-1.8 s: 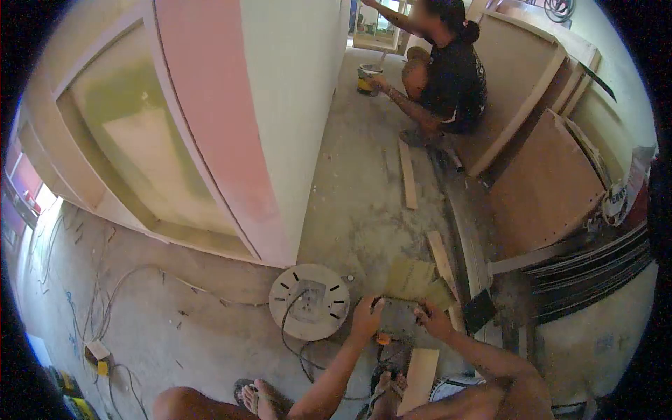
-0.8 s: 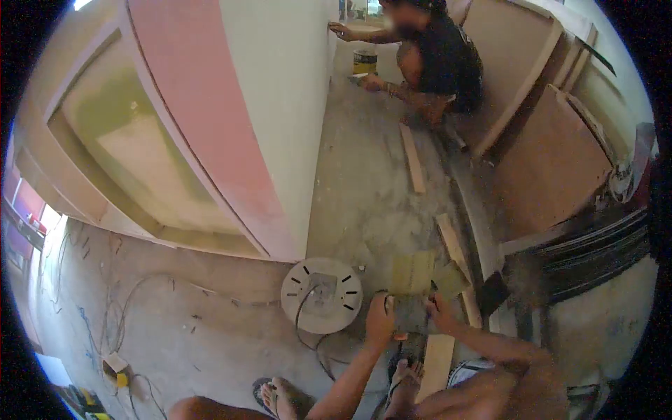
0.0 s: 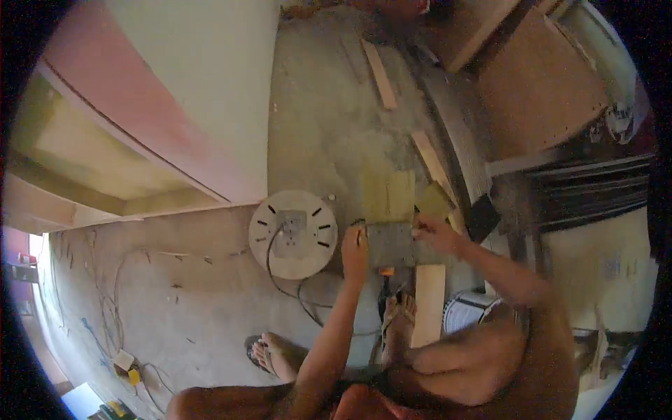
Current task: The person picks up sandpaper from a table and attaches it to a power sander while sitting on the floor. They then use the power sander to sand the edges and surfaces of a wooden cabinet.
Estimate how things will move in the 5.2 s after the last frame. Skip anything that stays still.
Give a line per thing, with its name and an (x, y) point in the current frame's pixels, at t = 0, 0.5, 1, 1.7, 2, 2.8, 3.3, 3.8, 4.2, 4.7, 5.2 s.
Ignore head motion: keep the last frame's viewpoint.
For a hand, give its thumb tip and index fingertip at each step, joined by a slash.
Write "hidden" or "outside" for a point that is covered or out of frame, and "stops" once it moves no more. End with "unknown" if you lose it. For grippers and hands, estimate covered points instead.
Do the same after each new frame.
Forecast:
orange and grey power sander: (390, 249) (393, 250) (391, 249) (393, 250) (392, 250) (391, 249) (391, 250) (393, 254) (395, 259) (394, 260) (390, 263)
sandpaper sheet, black with yellow-green back: (388, 195) (390, 196) (389, 196) (387, 198) (387, 197) (389, 197) (387, 198) (391, 201) (397, 205) (395, 206) (394, 215)
left hand: (361, 231)/(362, 227) (372, 230)/(364, 226) (372, 231)/(365, 228) (372, 233)/(364, 229) (373, 233)/(364, 233) (372, 230)/(364, 228) (369, 231)/(362, 228) (372, 232)/(364, 229) (378, 235)/(370, 233) (376, 237)/(369, 235) (377, 242)/(378, 232)
right hand: (414, 234)/(413, 224) (410, 236)/(413, 231) (410, 235)/(413, 226) (410, 237)/(416, 231) (410, 237)/(416, 232) (409, 237)/(414, 229) (409, 238)/(412, 233) (411, 240)/(414, 236) (415, 244)/(415, 241) (412, 246)/(412, 242) (419, 237)/(415, 227)

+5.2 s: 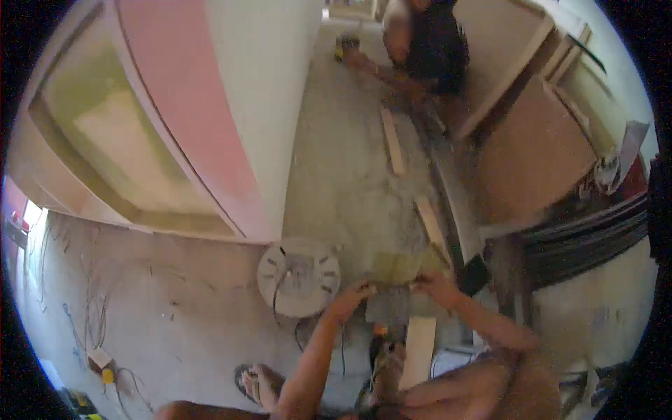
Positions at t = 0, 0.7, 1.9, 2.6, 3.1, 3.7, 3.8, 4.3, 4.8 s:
sandpaper sheet, black with yellow-green back: (394, 269) (389, 307) (391, 277) (383, 296) stops
left hand: (376, 290)/(377, 282) (354, 328)/(378, 297) (381, 295)/(391, 276) (378, 302)/(382, 290) stops
right hand: (415, 289)/(412, 281) (416, 313)/(404, 299) (414, 290)/(404, 278) (403, 300)/(397, 290) (400, 299)/(397, 291) stops

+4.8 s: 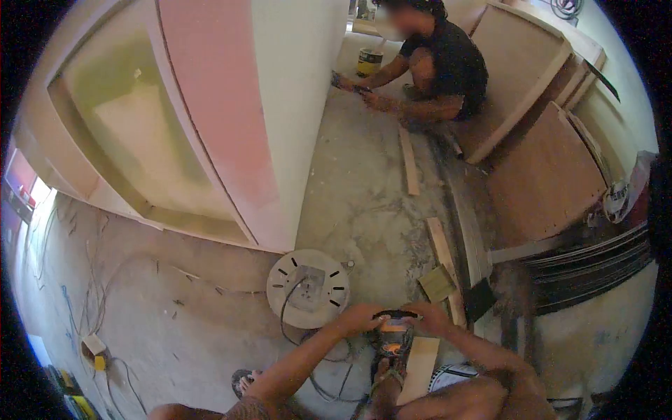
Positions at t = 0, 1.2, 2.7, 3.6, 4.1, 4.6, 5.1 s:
right hand: (405, 321)/(401, 311) (404, 318)/(400, 309) (399, 320)/(397, 310) (398, 319)/(398, 311) (396, 318)/(393, 309) (391, 317)/(394, 310) (390, 316)/(393, 309)

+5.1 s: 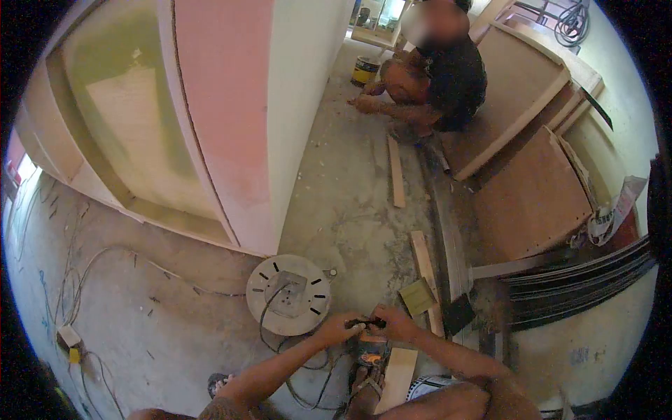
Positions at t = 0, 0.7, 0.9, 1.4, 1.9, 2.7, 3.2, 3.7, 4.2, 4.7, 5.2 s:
left hand: (361, 329)/(365, 319) (363, 326)/(363, 317) (369, 327)/(366, 318) (367, 328)/(362, 319) (364, 331)/(365, 318) (368, 327)/(367, 317) (377, 326)/(379, 315) (377, 330)/(383, 320) (384, 324)/(387, 317) (383, 329)/(384, 323) (382, 329)/(384, 325)
right hand: (371, 327)/(374, 320) (373, 330)/(373, 322) (375, 331)/(374, 322) (381, 330)/(381, 321) (383, 330)/(381, 325) (394, 330)/(390, 323) (392, 330)/(388, 322) (393, 330)/(392, 324) stops

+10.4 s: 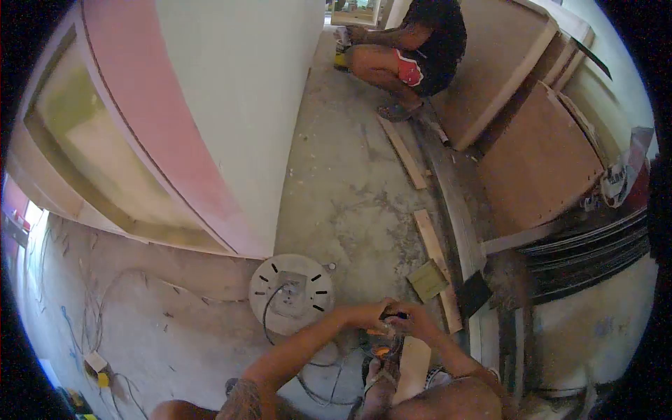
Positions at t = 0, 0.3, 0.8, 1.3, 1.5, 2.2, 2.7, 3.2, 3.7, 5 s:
thin dark pencil: hidden hidden hidden (422, 308) (419, 304) (441, 296) (444, 300) hidden hidden hidden
left hand: (393, 333)/(396, 302) (392, 319)/(383, 315) (386, 318)/(391, 311) (388, 320)/(392, 312) (387, 320)/(390, 313) (389, 322)/(392, 311) (384, 322)/(383, 312) (391, 319)/(391, 310) stops
right hand: (390, 322)/(387, 313) (391, 323)/(389, 314) (400, 319)/(398, 306) (416, 309)/(414, 307) (413, 306)/(414, 304) (438, 298)/(436, 298) (442, 302)/(440, 303) (623, 289)/(622, 291) unknown

